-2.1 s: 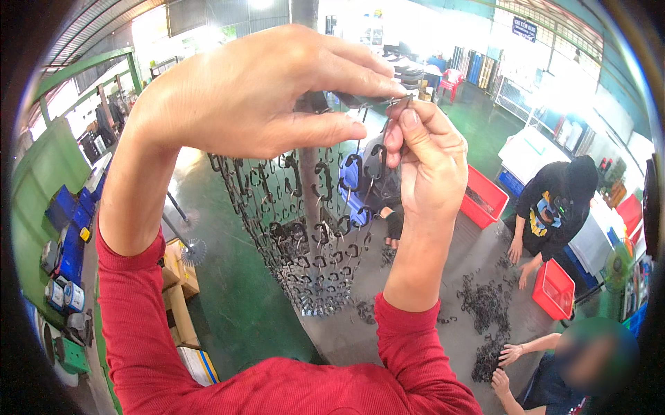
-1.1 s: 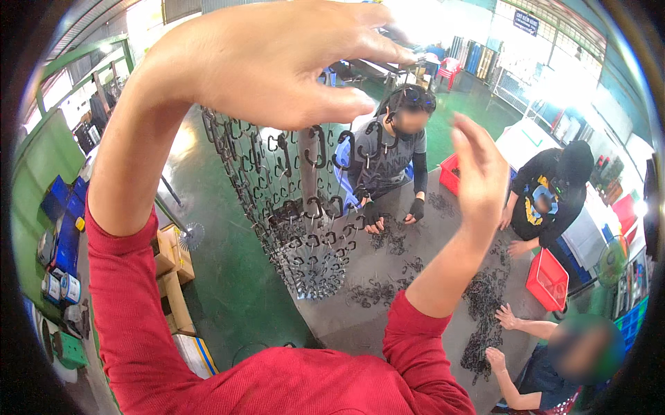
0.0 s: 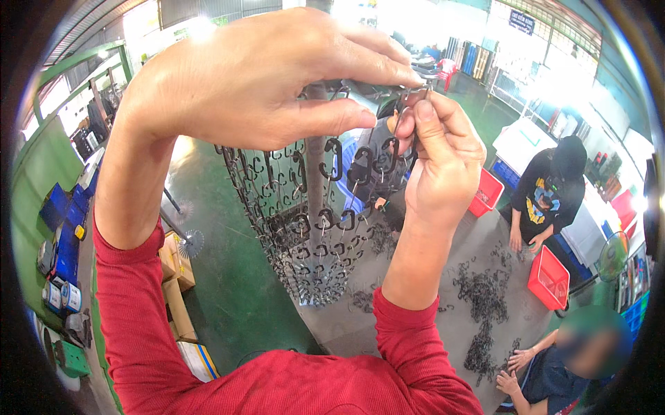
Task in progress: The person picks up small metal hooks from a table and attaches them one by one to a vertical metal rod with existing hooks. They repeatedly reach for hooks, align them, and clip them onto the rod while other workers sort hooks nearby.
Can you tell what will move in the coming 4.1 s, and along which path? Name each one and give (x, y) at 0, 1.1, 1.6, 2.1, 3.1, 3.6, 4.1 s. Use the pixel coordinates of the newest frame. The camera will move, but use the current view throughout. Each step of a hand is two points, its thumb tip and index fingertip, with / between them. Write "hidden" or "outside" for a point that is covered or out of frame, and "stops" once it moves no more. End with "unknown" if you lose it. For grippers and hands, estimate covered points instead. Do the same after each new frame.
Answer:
rotating metal hook rack: (314, 197) (316, 199) hidden hidden (317, 184) (322, 179) (314, 179)
chain of black hooks: hidden hidden hidden hidden (386, 179) (401, 198) hidden
right hand: (425, 102)/(410, 95) (404, 99)/(388, 92) (456, 103)/(446, 84) (480, 148)/(485, 133) (414, 101)/(400, 99) (443, 105)/(428, 103) (456, 128)/(456, 115)

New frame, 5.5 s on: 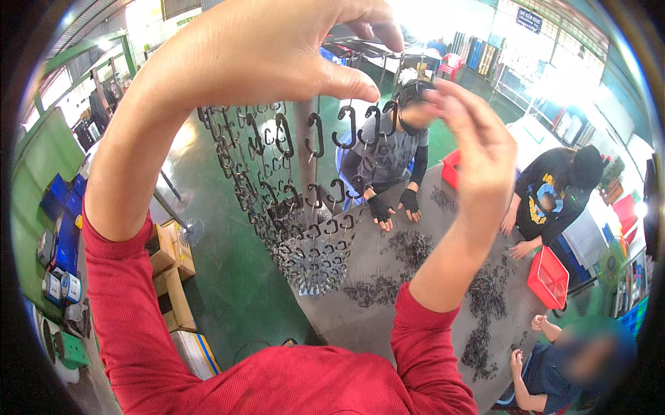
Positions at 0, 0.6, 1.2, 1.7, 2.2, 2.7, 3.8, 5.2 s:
rotating metal hook rack: (308, 176) (315, 177) (298, 181) (295, 181) (319, 178) (324, 185) (324, 181) (325, 191)
chain of black hooks: hidden (387, 167) (455, 236) hidden hidden hidden hidden hidden
chain of black hooks: hidden hidden hidden (370, 163) (395, 168) hidden hidden hidden
left hand: (387, 99)/(401, 45) (366, 101)/(412, 53) (362, 83)/(380, 32) (376, 101)/(401, 43) (375, 93)/(418, 52) (397, 82)/(416, 29) (372, 95)/(428, 49) (388, 95)/(439, 62)
right hand: (454, 103)/(446, 88) (413, 79)/(398, 75) (510, 144)/(507, 138) (397, 76)/(382, 65) (430, 80)/(416, 74) (486, 134)/(490, 121) (479, 108)/(466, 101) (444, 85)/(424, 80)

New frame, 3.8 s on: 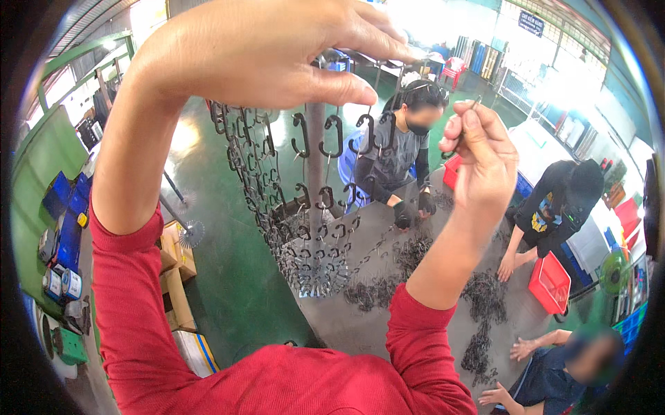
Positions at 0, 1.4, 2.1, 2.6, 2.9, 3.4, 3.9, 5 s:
rotating metal hook rack: (315, 185) (315, 194) (301, 205) (316, 197) (319, 194) (312, 191) (306, 192) (292, 198)
chain of black hooks: hidden hidden hidden (389, 180) (398, 181) (442, 235) hidden hidden
left hand: (362, 100)/(417, 54) (376, 101)/(428, 66) (403, 113)/(411, 53) (383, 101)/(429, 62) (394, 110)/(431, 58) (396, 94)/(400, 42) (387, 92)/(393, 34) (383, 85)/(384, 25)
right hand: (473, 112)/(460, 104) (436, 89)/(416, 85) (472, 131)/(473, 117) (420, 92)/(407, 87) (434, 86)/(419, 81) (498, 139)/(492, 133) (406, 76)/(387, 68) (489, 151)/(490, 142)

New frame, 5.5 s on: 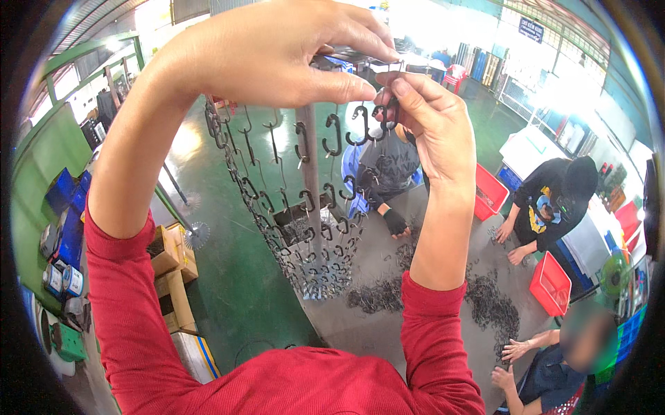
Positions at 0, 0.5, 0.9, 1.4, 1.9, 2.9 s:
rotating metal hook rack: (311, 182) (326, 184) (330, 188) (334, 178) (346, 180) (342, 192)
chain of black hooks: (374, 171) (409, 195) hidden hidden hidden hidden
chain of black hooks: hidden hidden hidden (391, 174) (410, 177) hidden
left hand: (375, 91)/(401, 53) (399, 92)/(418, 55) (408, 86)/(419, 45) (387, 99)/(419, 59) (405, 102)/(438, 67) (423, 124)/(452, 69)
right hand: (401, 83)/(382, 77) (460, 96)/(448, 92) (491, 137)/(496, 127) (420, 88)/(409, 80) (442, 94)/(430, 87) (503, 139)/(494, 130)

